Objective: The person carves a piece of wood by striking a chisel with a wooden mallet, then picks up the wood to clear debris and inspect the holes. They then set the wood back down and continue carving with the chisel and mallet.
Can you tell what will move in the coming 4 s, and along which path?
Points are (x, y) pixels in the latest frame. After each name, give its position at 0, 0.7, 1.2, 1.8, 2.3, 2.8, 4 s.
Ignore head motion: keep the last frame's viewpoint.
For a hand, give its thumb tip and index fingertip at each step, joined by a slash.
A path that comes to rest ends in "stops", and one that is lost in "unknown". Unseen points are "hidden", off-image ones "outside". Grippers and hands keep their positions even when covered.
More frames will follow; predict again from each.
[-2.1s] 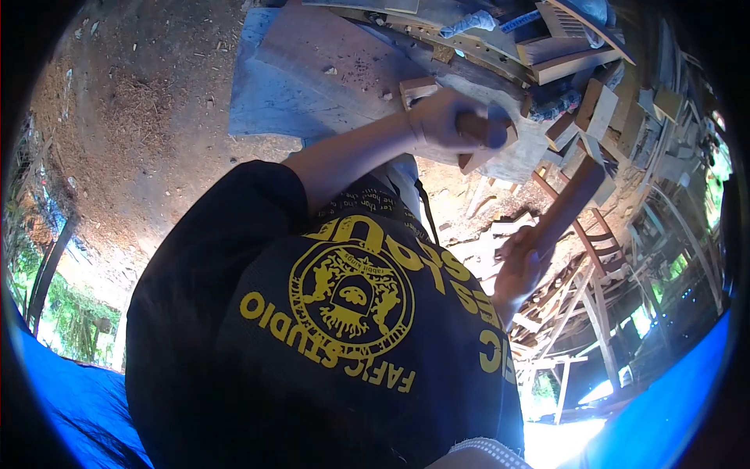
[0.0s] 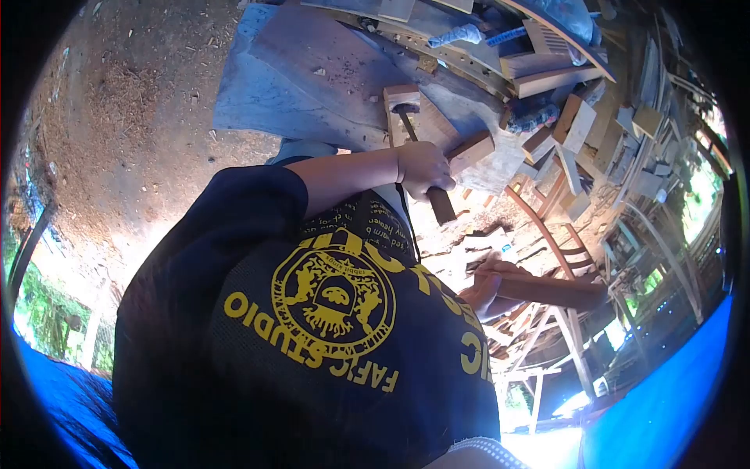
wooden-handled chisel: (427, 170) (439, 77) (441, 72) (441, 107) (439, 133) (434, 157) (388, 145)
long wooden block mallet: (541, 290) (516, 242) (529, 212) (606, 154) (491, 176) (500, 319) (493, 232)
left hand: (430, 197)/(439, 187) (451, 102)/(452, 92) (450, 94)/(449, 89) (447, 119)/(461, 112) (449, 156)/(454, 141) (443, 178)/(447, 164) (396, 162)/(389, 144)
right hand: (510, 280)/(517, 264) (467, 259)/(497, 255) (481, 237)/(504, 229) (529, 189)/(556, 176) (462, 217)/(483, 211) (426, 246)/(470, 238) (469, 245)/(471, 244)

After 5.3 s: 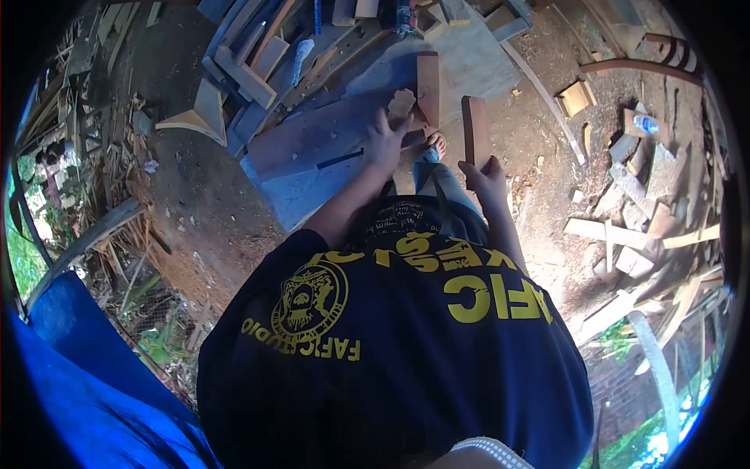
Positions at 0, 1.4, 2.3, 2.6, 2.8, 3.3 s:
wooden-handled chisel: (369, 150) (338, 121) (338, 156) (352, 145) (346, 134) (345, 124)
long wooden block mallet: (475, 138) (477, 144) (452, 137) (433, 132) (429, 123) (417, 151)
small carved wood piece with holes: (400, 109) (360, 104) (357, 116) stops
left hand: (397, 145)/(405, 121) (356, 130)/(335, 114) (348, 148)/(339, 141) (374, 153)/(364, 146) (365, 142)/(356, 132) (361, 138)/(354, 129)
right hand: (462, 165)/(475, 166) (466, 166)/(476, 172) (443, 164)/(457, 166) (430, 159)/(442, 159) (429, 161)/(439, 160) (409, 170)/(423, 164)

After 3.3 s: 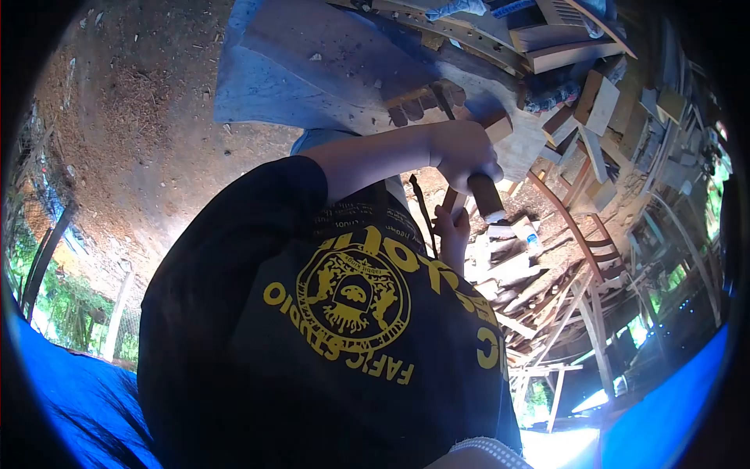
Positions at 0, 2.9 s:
long wooden block mallet: (455, 199) (501, 218)
right hand: (439, 209)/(444, 207) (477, 254)/(491, 241)

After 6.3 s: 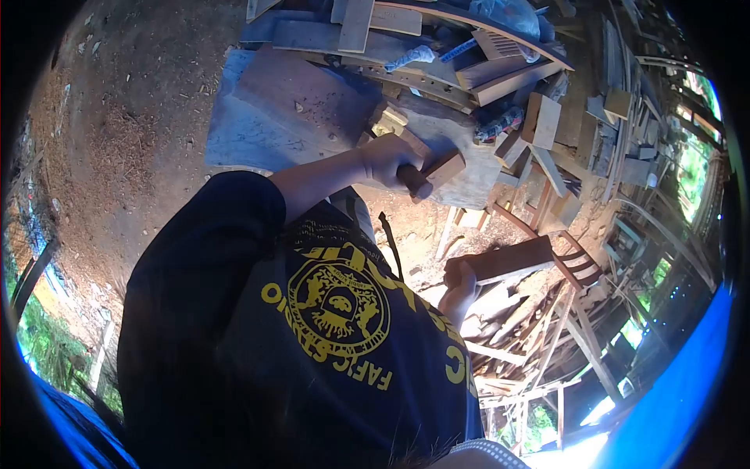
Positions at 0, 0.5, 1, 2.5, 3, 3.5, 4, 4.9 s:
wooden-handled chisel: (400, 170) (429, 195) (419, 192) (376, 126) (388, 150) (368, 149) (375, 122) (410, 105)
long wooden block mallet: (502, 261) (482, 245) (424, 146) (422, 155) (432, 169) (420, 170) (430, 178) (428, 200)
small carved wood piece with holes: (386, 125) (386, 125) (386, 125) (403, 147) (412, 153) (400, 147) (394, 146) (394, 146)
left hand: (414, 184)/(410, 174) (437, 219)/(437, 208) (431, 203)/(432, 192) (410, 128)/(395, 123) (417, 157)/(392, 146) (395, 147)/(376, 145) (405, 115)/(388, 115) (431, 102)/(418, 97)
right hand: (467, 263)/(462, 264) (450, 250)/(441, 255) (415, 168)/(409, 162) (395, 170)/(397, 167) (411, 177)/(405, 175) (390, 175)/(383, 176) (402, 185)/(398, 183) (402, 216)/(401, 214)

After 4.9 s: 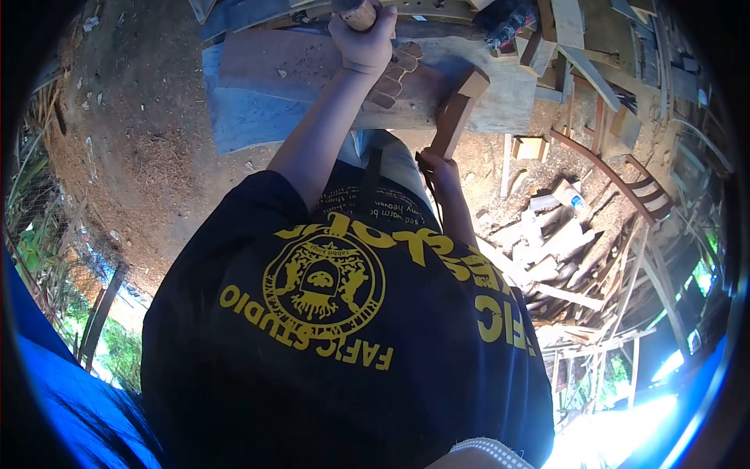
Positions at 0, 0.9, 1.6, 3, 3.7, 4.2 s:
wooden-handled chisel: (361, 23) (379, 38) (419, 43) (424, 74) (414, 83) (447, 127)
long wooden block mallet: (450, 129) (458, 142) (450, 63) (706, 208) (661, 135) (559, 147)
left hand: (385, 12)/(366, 12) (398, 24)/(385, 24) (448, 37)/(437, 35) (451, 84)/(439, 70) (433, 88)/(426, 77) (467, 149)/(467, 138)
right hand: (424, 153)/(424, 151) (436, 166)/(438, 163) (476, 128)/(509, 78) (637, 227)/(662, 174) (542, 171)/(561, 137) (527, 187)/(555, 169)

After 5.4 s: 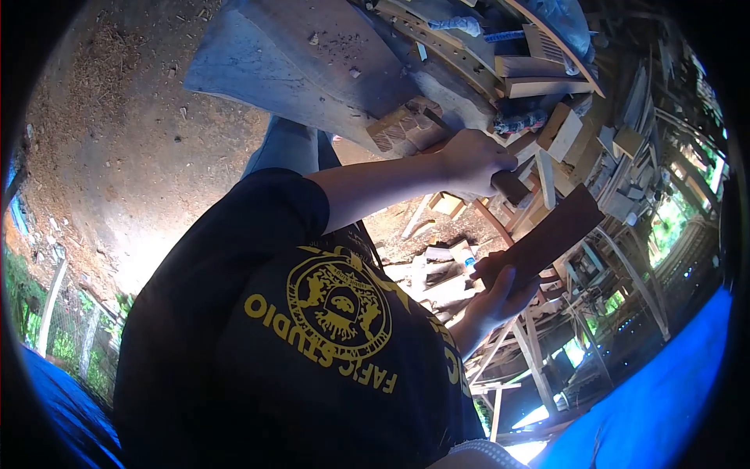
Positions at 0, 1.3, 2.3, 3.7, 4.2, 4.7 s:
wooden-handled chisel: (480, 162) (482, 140) (462, 171) (456, 164) stops
long wooden block mallet: (543, 243) (569, 200) (609, 269) (573, 259) (575, 259) (554, 235)
left hand: (498, 184)/(504, 173) (504, 156)/(506, 144) (465, 185)/(478, 177) (468, 193)/(479, 184) (465, 190)/(471, 178) (462, 188)/(470, 179)
right hand: (511, 266)/(526, 256) (543, 242)/(557, 236) (584, 275)/(598, 260) (554, 269)/(570, 265) (552, 275)/(565, 264) (554, 375)/(557, 360)

